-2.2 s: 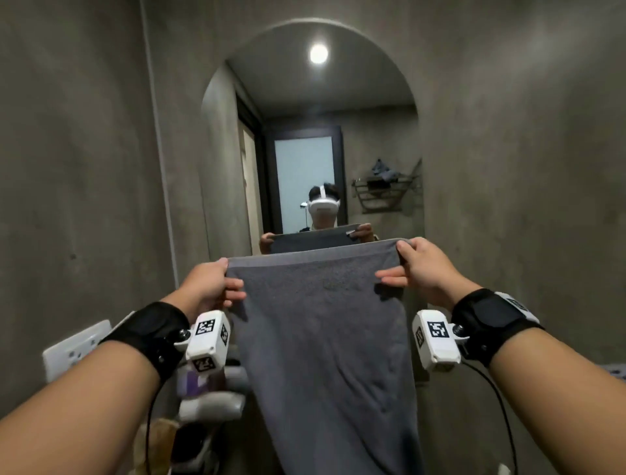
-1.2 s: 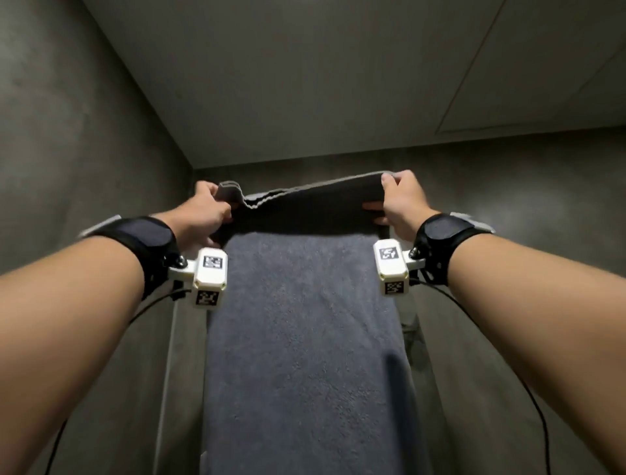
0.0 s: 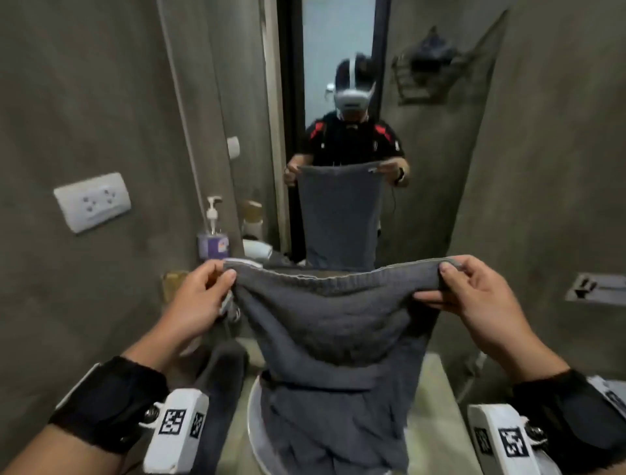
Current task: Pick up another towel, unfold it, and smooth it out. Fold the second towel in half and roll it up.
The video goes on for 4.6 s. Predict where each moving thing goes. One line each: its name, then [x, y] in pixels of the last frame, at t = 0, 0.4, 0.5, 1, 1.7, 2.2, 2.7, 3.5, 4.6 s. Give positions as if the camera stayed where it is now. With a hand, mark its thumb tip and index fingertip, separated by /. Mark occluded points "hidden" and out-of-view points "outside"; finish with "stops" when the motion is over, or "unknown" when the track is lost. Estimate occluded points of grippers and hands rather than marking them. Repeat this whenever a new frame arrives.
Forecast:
grey bath towel: [335, 348] [331, 383] [330, 383] [331, 388] [336, 373] [339, 378] [344, 361] [338, 364] [331, 360]
left hand: [231, 265]/[236, 273] [239, 325]/[242, 318] [237, 324]/[244, 318] [247, 349]/[251, 332] [238, 310]/[250, 313] [251, 355]/[257, 325] [250, 308]/[256, 298] [258, 349]/[258, 303] [233, 284]/[247, 277]
right hand: [446, 258]/[438, 262] [428, 327]/[425, 318] [424, 324]/[423, 315] [414, 350]/[411, 339] [431, 310]/[424, 322] [418, 357]/[401, 331] [432, 316]/[415, 303] [420, 346]/[415, 310] [433, 293]/[421, 292]

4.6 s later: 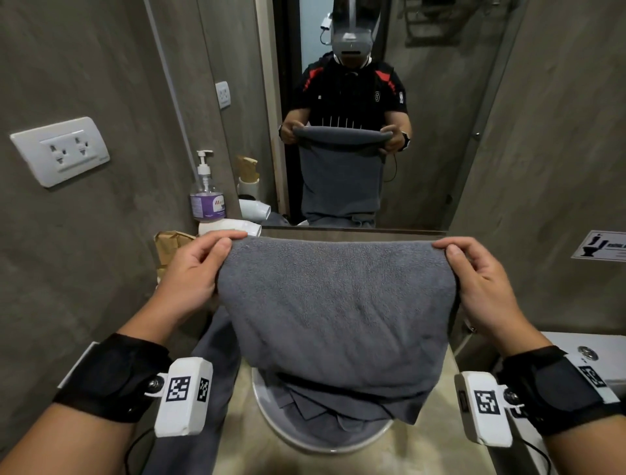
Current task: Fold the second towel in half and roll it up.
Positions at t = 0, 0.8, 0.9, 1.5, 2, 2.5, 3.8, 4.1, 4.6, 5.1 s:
grey bath towel: [337, 315] [339, 326] [341, 324] [337, 319] [331, 331] [336, 322] [331, 303] [325, 293] [330, 274] [343, 285]
left hand: [229, 238]/[244, 230] [246, 290]/[248, 270] [240, 277]/[247, 265] [226, 246]/[241, 239] [239, 306]/[244, 259] [227, 275]/[238, 261] [241, 284]/[245, 244] [234, 258]/[239, 234] [231, 210]/[227, 184] [266, 283]/[255, 216]
right hand: [448, 245]/[436, 245] [435, 278]/[428, 268] [437, 274]/[431, 264] [448, 251]/[437, 248] [422, 296]/[418, 257] [440, 271]/[429, 264] [426, 281]/[419, 252] [427, 259]/[419, 248] [451, 228]/[447, 207] [426, 285]/[435, 222]

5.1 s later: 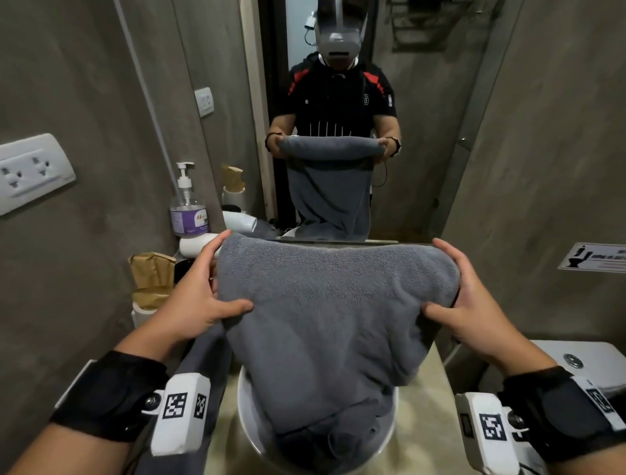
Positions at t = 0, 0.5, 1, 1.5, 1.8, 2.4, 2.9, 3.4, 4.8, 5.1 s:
grey bath towel: [333, 313] [326, 304] [318, 297] [314, 312] [311, 308] [311, 298] [319, 252] [319, 285] [326, 111] [316, 217]
left hand: [250, 312]/[238, 239] [228, 285]/[226, 242] [204, 231]/[206, 224] [195, 240]/[213, 238] [209, 242]/[220, 246] [228, 271]/[217, 238] [204, 185]/[201, 174] [238, 279]/[220, 223] outside [233, 142]/[221, 136]
right hand: [419, 312]/[428, 246] [425, 278]/[419, 258] [438, 241]/[444, 219] [399, 323]/[412, 251] [410, 305]/[408, 247] [419, 274]/[408, 267] [443, 201]/[442, 178] [416, 275]/[411, 219] outside [419, 184]/[437, 97]

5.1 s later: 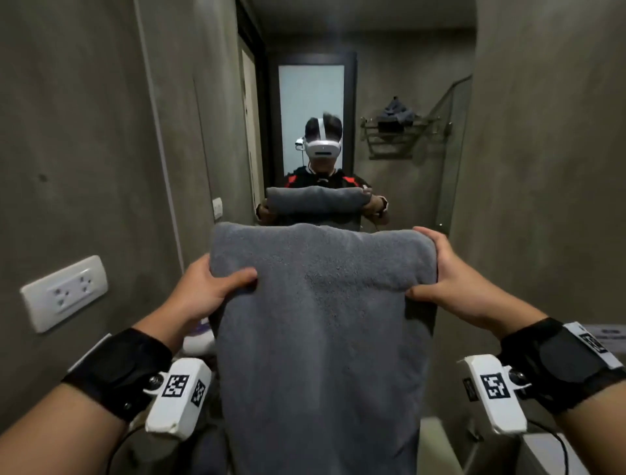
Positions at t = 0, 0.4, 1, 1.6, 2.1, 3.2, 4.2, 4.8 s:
grey bath towel: [323, 323] [327, 374] [329, 356] [326, 362] [326, 359] [324, 374] [322, 370] [328, 358]
left hand: [254, 265]/[242, 256] [244, 349]/[238, 321] [239, 297]/[235, 285] [248, 334]/[234, 296] [234, 307]/[231, 294] [241, 351]/[233, 324] [226, 351]/[224, 328] [246, 322]/[238, 306]
right hand: [407, 292]/[410, 226] [416, 342]/[403, 293] [427, 300]/[424, 294] [417, 353]/[414, 292] [424, 315]/[422, 311] [426, 366]/[402, 320] [412, 360]/[407, 315] [420, 305]/[416, 296]

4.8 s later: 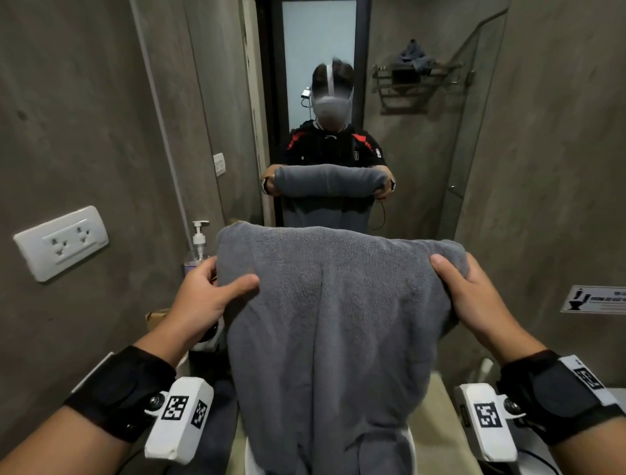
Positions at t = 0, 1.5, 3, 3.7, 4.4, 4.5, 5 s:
grey bath towel: [335, 309] [340, 310] [344, 317] [341, 317] [347, 308] [346, 309] [339, 317]
left hand: [251, 272]/[242, 257] [244, 281]/[241, 269] [248, 284]/[247, 277] [262, 322]/[243, 280] [251, 292]/[244, 271] [253, 309]/[244, 279] [248, 312]/[242, 288]
right hand: [434, 256]/[429, 249] [430, 281]/[428, 244] [435, 285]/[439, 263] [433, 332]/[425, 287] [442, 292]/[439, 288] [445, 285]/[446, 273] [432, 320]/[428, 278]

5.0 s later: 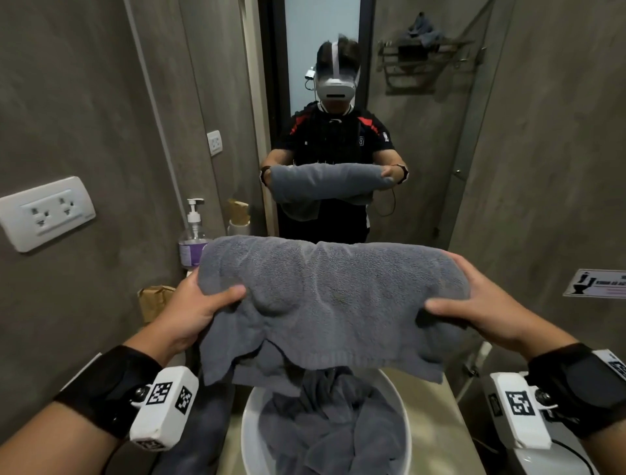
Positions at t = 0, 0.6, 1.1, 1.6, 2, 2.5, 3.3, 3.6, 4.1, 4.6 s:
grey bath towel: [333, 294] [336, 276] [330, 272] [303, 278] [314, 333] [310, 386] [265, 362] [208, 398] [177, 417] [181, 416]
left hand: [239, 288]/[233, 265] [230, 266]/[228, 261] [234, 278]/[236, 268] [227, 262]/[223, 251] [295, 310]/[297, 270] [300, 357]/[309, 315] [271, 460]/[241, 404] outside/[175, 427] outside/[130, 458] outside/[131, 440]
right hand: [429, 298]/[427, 255] [440, 277]/[432, 273] [441, 278]/[420, 289] [409, 333]/[391, 345] [392, 396]/[391, 369] [324, 409]/[314, 374] [263, 342]/[277, 351] [213, 370]/[225, 379] [176, 423]/[215, 374] [186, 413]/[212, 379]

